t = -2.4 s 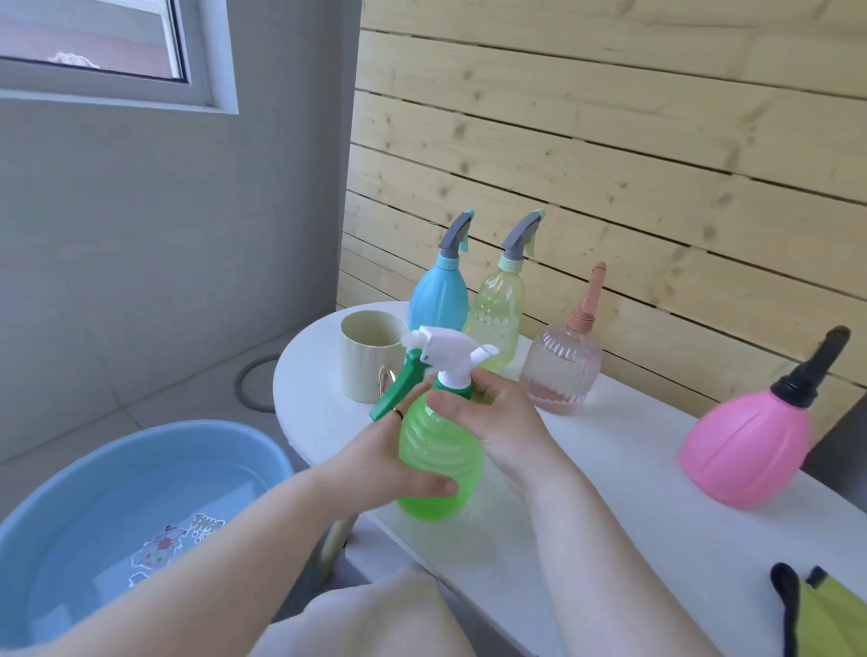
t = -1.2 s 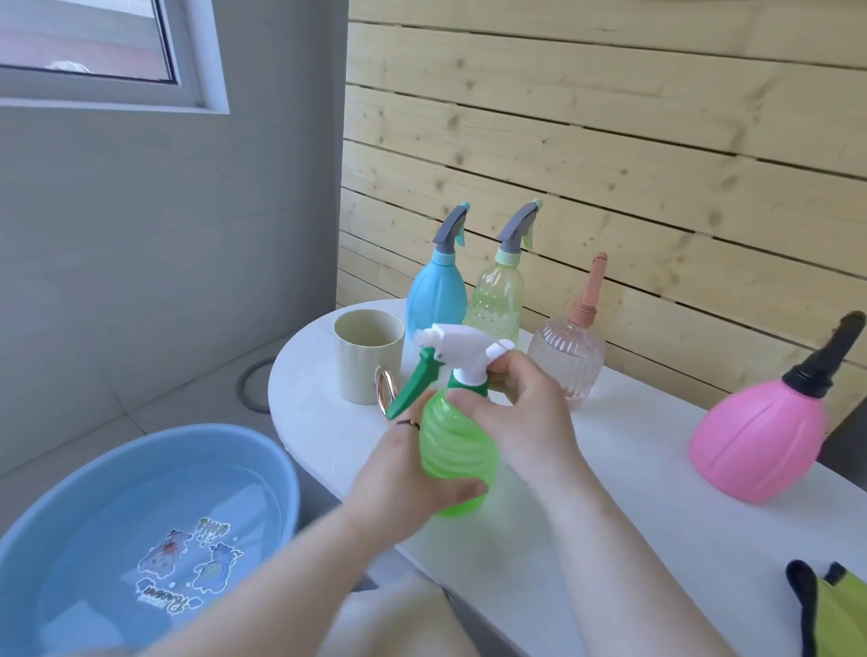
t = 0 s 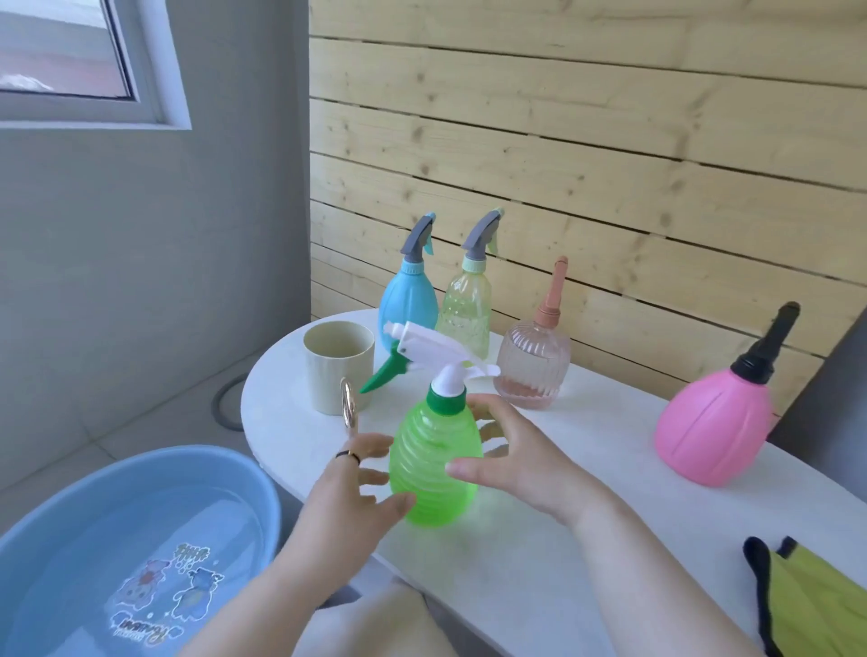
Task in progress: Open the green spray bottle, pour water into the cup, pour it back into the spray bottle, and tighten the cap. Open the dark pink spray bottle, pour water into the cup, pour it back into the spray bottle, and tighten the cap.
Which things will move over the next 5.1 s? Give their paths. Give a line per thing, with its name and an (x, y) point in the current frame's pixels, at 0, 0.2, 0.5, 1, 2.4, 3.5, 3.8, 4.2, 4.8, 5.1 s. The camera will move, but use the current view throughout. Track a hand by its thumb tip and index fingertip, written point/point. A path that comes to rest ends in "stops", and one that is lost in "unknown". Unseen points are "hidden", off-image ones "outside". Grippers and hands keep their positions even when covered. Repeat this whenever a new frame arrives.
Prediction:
green spray bottle: (436, 458) (443, 456) (517, 418) (618, 383) stops
dark pink bottle: (714, 427) (714, 427) (714, 427) (714, 427) (701, 430) (504, 457) (484, 452) (478, 453) (481, 443) (486, 446)
black trigger spray head: (768, 344) (768, 344) (768, 344) (768, 344) (770, 339) (506, 340) (528, 368) (516, 321) (520, 320) (515, 286)
left hand: (413, 484)/(402, 435) (392, 492)/(419, 432) (450, 474)/(459, 423) (453, 470)/(462, 421) (476, 470)/(458, 414) (542, 522)/(479, 413) (534, 515)/(457, 399) (513, 501)/(453, 416) (518, 505)/(447, 404) (518, 513)/(448, 405)
right hand: (442, 467)/(446, 398) (417, 492)/(438, 408) (476, 439)/(525, 384) (587, 373)/(641, 357) (720, 347)/(734, 360) (495, 406)/(495, 361) (460, 374)/(482, 365) (481, 355)/(484, 350) (478, 354)/(489, 336) (512, 330)/(498, 315)

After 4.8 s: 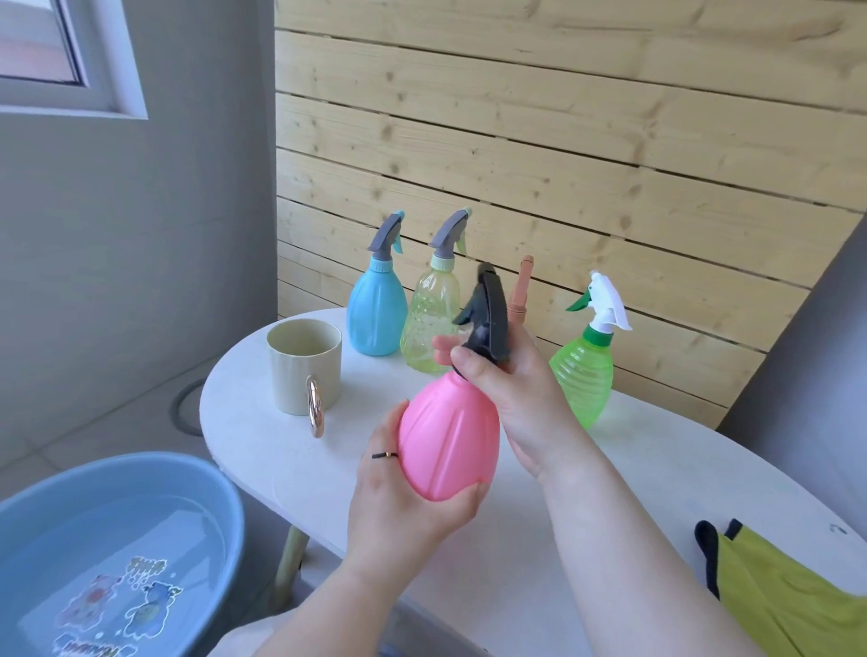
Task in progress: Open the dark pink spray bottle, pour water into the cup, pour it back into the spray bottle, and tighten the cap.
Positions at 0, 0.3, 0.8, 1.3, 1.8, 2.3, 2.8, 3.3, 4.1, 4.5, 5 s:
dark pink bottle: (448, 438) (454, 441) (448, 441) (428, 434) (419, 430) (210, 430) outside outside outside outside outside
black trigger spray head: (486, 316) (481, 281) (645, 112) (486, 409) (480, 417) (463, 434) (463, 434) (463, 434) hidden hidden hidden
cream cup with gold handle: (305, 366) (305, 366) (305, 366) (305, 366) (305, 366) (305, 366) (305, 366) (298, 364) (85, 524) (139, 538) (162, 562)
left hand: (484, 498)/(415, 400) (484, 506)/(416, 402) (480, 505)/(409, 401) (463, 495)/(386, 398) (462, 488)/(388, 393) (237, 488)/(169, 376) outside outside outside outside outside
right hand: (445, 349)/(456, 331) (478, 324)/(464, 309) (620, 164)/(618, 152) (478, 416)/(472, 394) (475, 420)/(454, 389) (275, 409)/(274, 370) (309, 374)/(307, 398) (295, 371)/(281, 394) (99, 521)/(107, 535) (142, 543)/(150, 553) (163, 582)/(163, 594)

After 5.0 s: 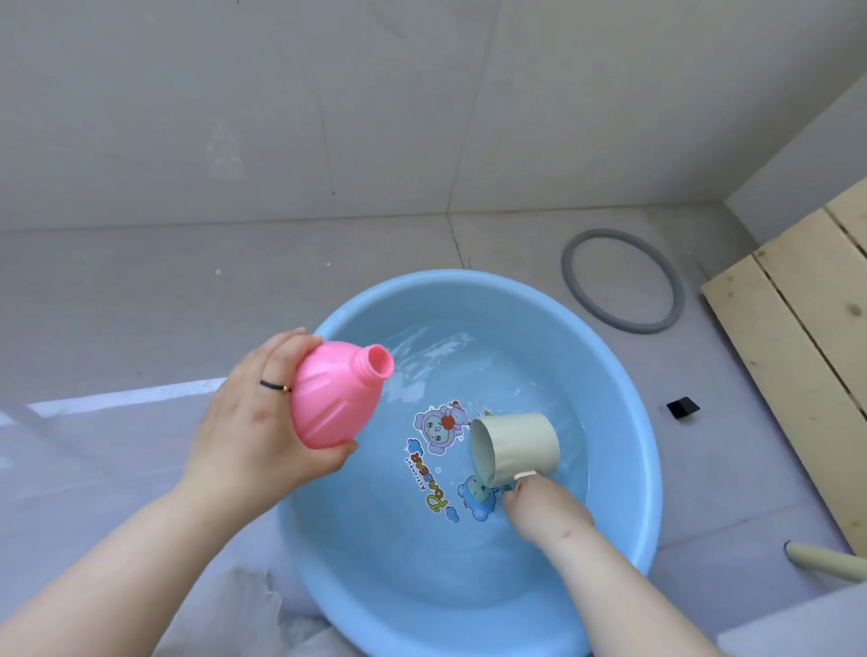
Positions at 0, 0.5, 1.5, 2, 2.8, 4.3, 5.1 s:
dark pink bottle: (336, 393) (332, 392) (352, 385) stops
cream cup with gold handle: (515, 448) (501, 426) (460, 332) (462, 323) (466, 321) (475, 302) (476, 308)
left hand: (360, 453)/(324, 341) (357, 449)/(327, 332) (365, 441)/(339, 327) (366, 440)/(343, 326) stops
right hand: (520, 491)/(509, 496) (519, 460)/(541, 478) (501, 375)/(532, 420) (501, 373)/(527, 430) (503, 381)/(515, 416) (516, 365)/(549, 408) (511, 364)/(547, 404)

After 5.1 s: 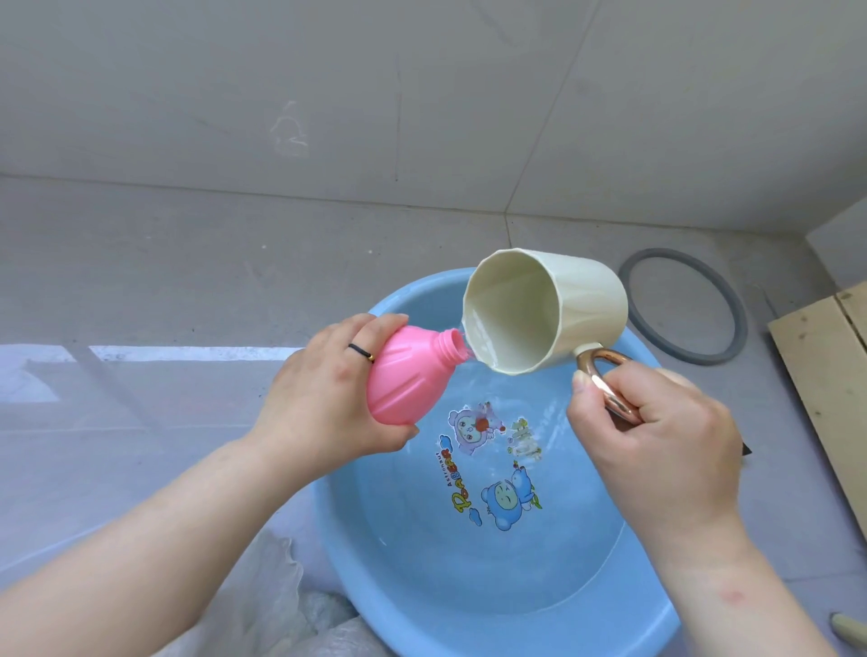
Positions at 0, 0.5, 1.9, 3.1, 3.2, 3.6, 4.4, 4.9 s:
cream cup with gold handle: (545, 310) (543, 310) (545, 297) (547, 293) (537, 295) (565, 396) (552, 473) (533, 397)
right hand: (584, 372)/(620, 420) (583, 372)/(622, 418) (590, 367)/(606, 423) (582, 372)/(594, 433) (579, 375)/(588, 442) (553, 470)/(577, 483) (547, 490)/(562, 525) (556, 426)/(571, 478)

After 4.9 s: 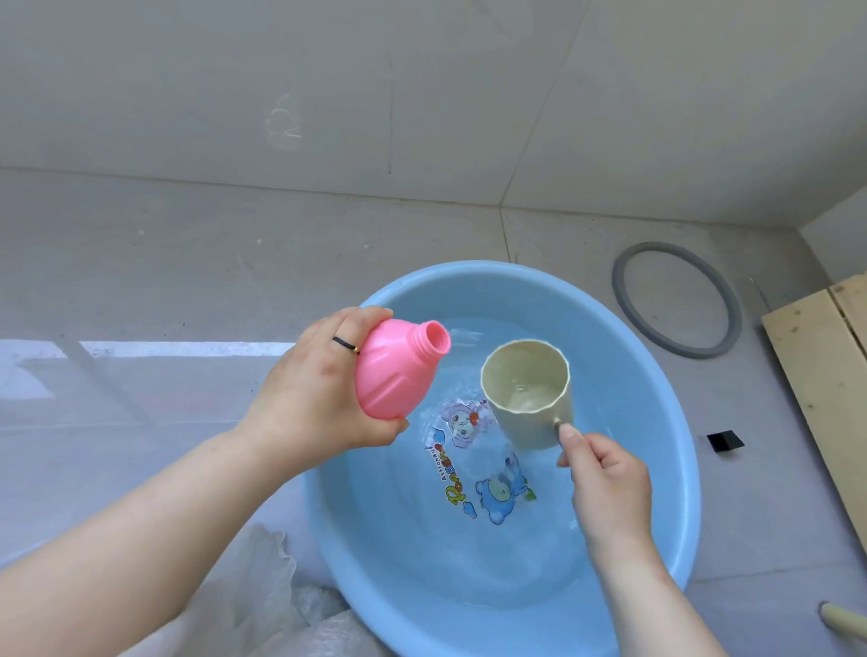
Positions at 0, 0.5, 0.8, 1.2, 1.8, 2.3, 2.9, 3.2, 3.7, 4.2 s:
cream cup with gold handle: (527, 390) (517, 311) (513, 307) (512, 307) (516, 305) stops
right hand: (550, 419)/(564, 471) (568, 373)/(583, 421) (565, 372)/(583, 425) (570, 375)/(583, 427) (574, 370)/(595, 429) (573, 367)/(590, 426) (568, 366)/(588, 426) (569, 364)/(593, 426) (568, 365)/(590, 424) (568, 361)/(589, 420)

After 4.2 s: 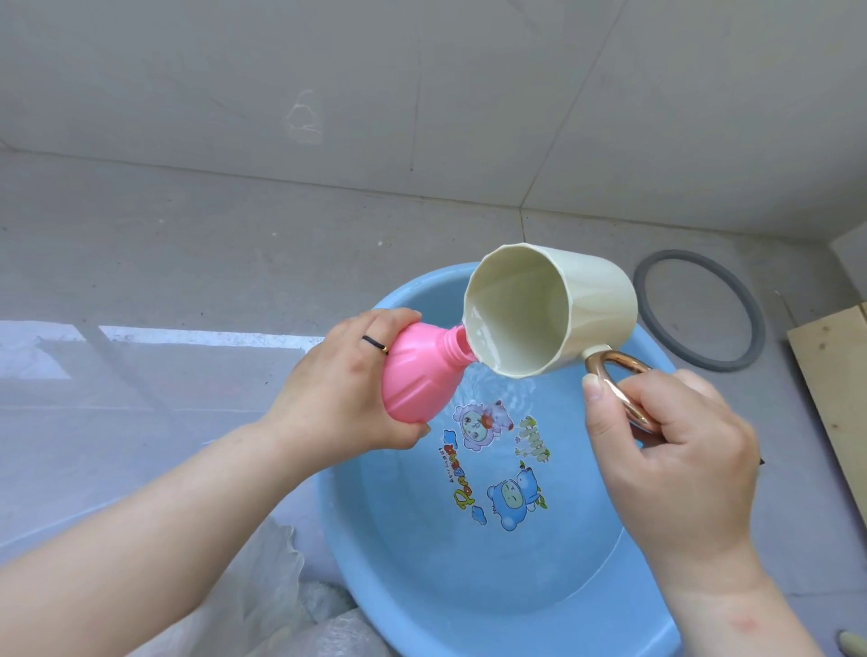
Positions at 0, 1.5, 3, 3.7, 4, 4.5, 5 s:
cream cup with gold handle: (549, 309) (550, 291) (544, 282) (537, 314) (550, 418) (548, 445) (548, 299)
left hand: (429, 430)/(423, 318) (429, 429)/(424, 316) (427, 425)/(419, 311) (435, 450)/(425, 325) (426, 442)/(427, 326) (431, 448)/(423, 324) (431, 423)/(419, 308)
right hand: (598, 370)/(616, 432) (588, 365)/(611, 430) (574, 374)/(598, 442) (559, 385)/(567, 448) (534, 487)/(556, 506) (555, 477)/(575, 523) (590, 374)/(601, 432)

